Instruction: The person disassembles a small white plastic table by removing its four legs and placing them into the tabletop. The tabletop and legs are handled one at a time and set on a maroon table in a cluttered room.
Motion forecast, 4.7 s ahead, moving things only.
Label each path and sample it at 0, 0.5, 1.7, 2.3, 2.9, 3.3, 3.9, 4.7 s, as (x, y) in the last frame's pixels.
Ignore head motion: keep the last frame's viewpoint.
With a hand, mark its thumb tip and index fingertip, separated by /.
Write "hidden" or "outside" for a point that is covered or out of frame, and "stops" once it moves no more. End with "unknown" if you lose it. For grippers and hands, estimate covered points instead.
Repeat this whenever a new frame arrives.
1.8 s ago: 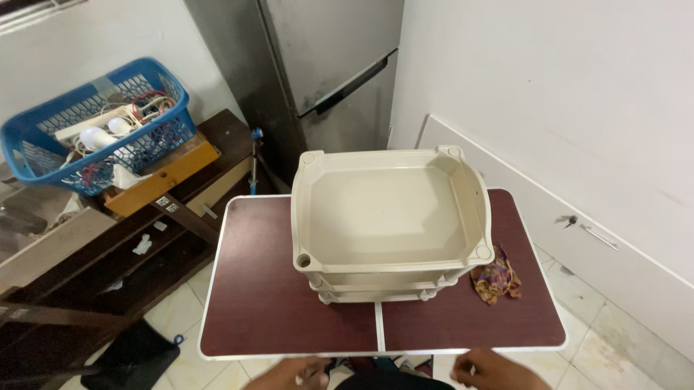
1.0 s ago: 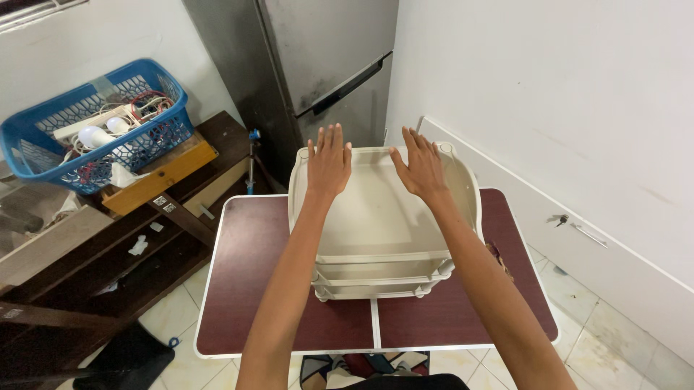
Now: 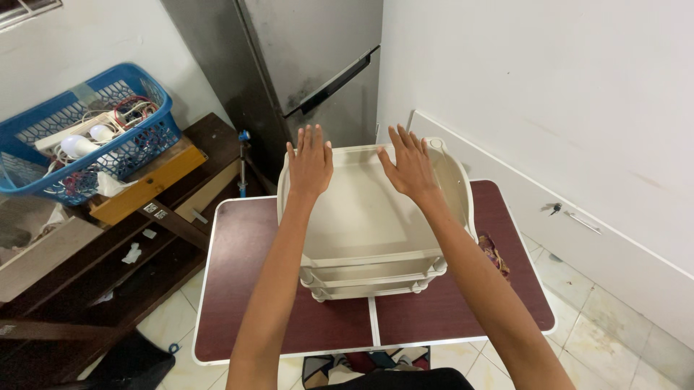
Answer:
left hand: (327, 145)/(316, 127) (327, 146)/(317, 128) (483, 234)/(486, 214) (459, 265)/(465, 241) (459, 262)/(462, 248) (449, 262)/(463, 246) (456, 257)/(470, 235) (471, 241)/(468, 228)
right hand: (381, 151)/(394, 128) (381, 150)/(395, 128) (481, 243)/(485, 223) (438, 259)/(444, 239) (433, 255)/(446, 240) (430, 263)/(436, 246) (426, 264)/(433, 241) (424, 252)/(438, 231)

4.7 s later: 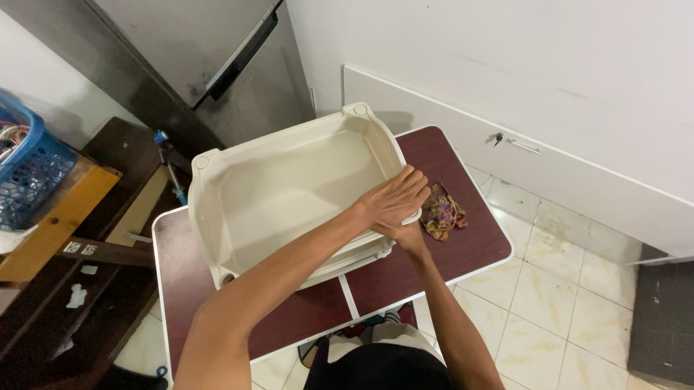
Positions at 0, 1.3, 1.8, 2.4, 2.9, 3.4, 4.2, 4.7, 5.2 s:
left hand: (416, 206)/(411, 193) (403, 213)/(406, 193) (415, 200)/(410, 191) (410, 218)/(410, 193) (412, 224)/(414, 189) (411, 188)/(424, 153) (227, 181)/(209, 151) (171, 268)/(186, 256) (250, 273)/(234, 263)
right hand: (374, 225)/(384, 199) (376, 212)/(390, 196) (379, 215)/(387, 200) (380, 218)/(389, 199) (382, 223)/(390, 203) (443, 186)/(435, 165) (316, 165)/(312, 131) (234, 255)/(208, 225) (210, 291)/(203, 268)

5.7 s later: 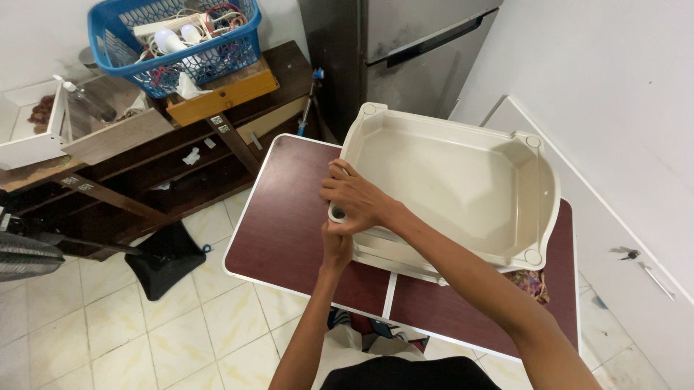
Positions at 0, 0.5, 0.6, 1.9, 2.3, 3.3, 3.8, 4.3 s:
left hand: (350, 218)/(351, 214) (350, 221)/(347, 215) (347, 219)/(347, 214) (345, 213)/(343, 201) (323, 206)/(337, 196) (366, 142)/(365, 121) (402, 106)/(410, 84) (409, 111)/(412, 85)
right hand: (328, 228)/(338, 207) (329, 230)/(333, 207) (327, 227)/(334, 211) (321, 221)/(334, 201) (363, 193)/(363, 155) (550, 169)/(542, 137) (552, 229)/(565, 198) (549, 230)/(569, 213)

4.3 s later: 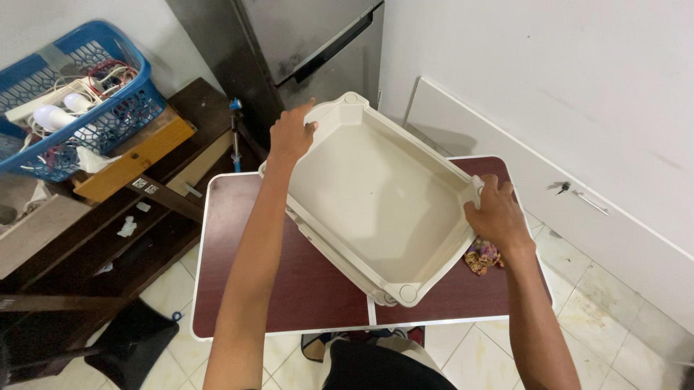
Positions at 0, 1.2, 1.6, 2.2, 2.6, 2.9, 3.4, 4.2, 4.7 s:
left hand: (316, 126)/(311, 101) (304, 200)/(256, 167) (297, 171)/(271, 145) (299, 154)/(280, 126) (301, 152)/(282, 123) (311, 163)/(277, 135) (312, 210)/(277, 181) (299, 208)/(281, 171) (302, 176)/(301, 137)
right hand: (472, 204)/(486, 181) (411, 145)/(409, 127) (426, 156)/(429, 136) (424, 170)/(435, 164) (421, 177)/(434, 173) (421, 142)/(438, 112) (388, 128)/(390, 89) (399, 105)/(402, 98) (437, 116)/(443, 118)

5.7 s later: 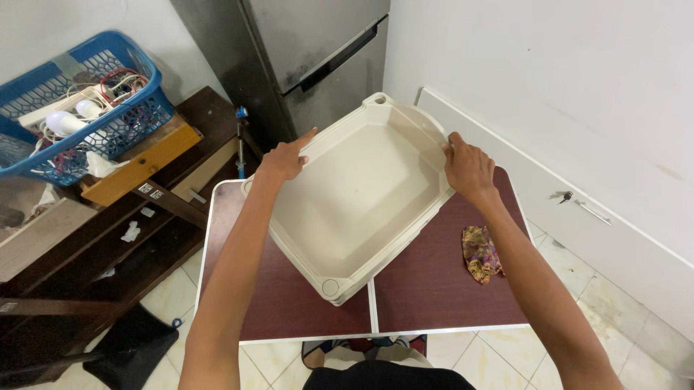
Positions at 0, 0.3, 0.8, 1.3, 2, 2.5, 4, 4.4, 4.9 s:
cream plastic tiered tray table: (356, 197) (355, 198) (359, 200) (361, 200) (357, 198) (364, 201) (369, 199) stops
left hand: (306, 161)/(314, 128) (306, 161)/(314, 128) (311, 160)/(315, 127) (282, 175)/(256, 146) (273, 220)/(248, 189) (264, 186)/(252, 161) (274, 175)/(270, 154) (297, 158)/(273, 131) (465, 176)/(469, 144)
right hand: (447, 145)/(453, 150) (446, 151)/(453, 157) (450, 159)/(459, 159) (426, 135)/(447, 116) (419, 126)/(412, 107) (445, 145)/(442, 125) (455, 158)/(457, 139) (460, 159)/(472, 144) (483, 229)/(483, 204)

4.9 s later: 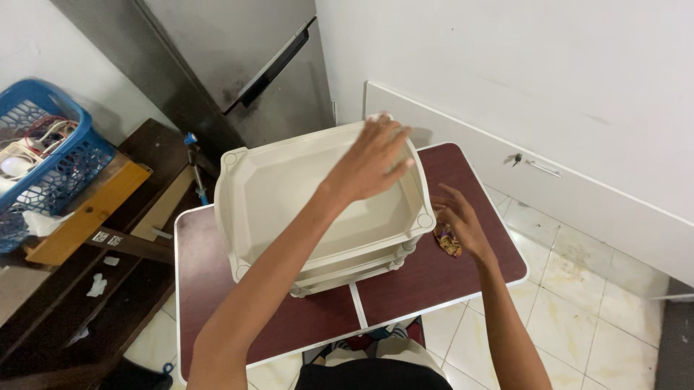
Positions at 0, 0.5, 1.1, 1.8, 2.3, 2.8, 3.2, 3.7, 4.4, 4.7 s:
left hand: (411, 161)/(408, 130) (423, 244)/(427, 228) (419, 233)/(422, 227) (425, 227)/(418, 223) (427, 226)/(419, 225) (425, 224)/(422, 221) (418, 228)/(424, 222) (387, 192)/(396, 168) (212, 251)/(216, 237) (238, 276)/(245, 261)
right hand: (442, 207)/(438, 184) (403, 240)/(405, 220) (402, 236)/(409, 215) (399, 229)/(410, 212) (401, 231)/(405, 217) (404, 223)/(405, 214) (404, 228)/(406, 211) (448, 213)/(450, 171) (287, 201)/(278, 165) (218, 277)/(195, 244)

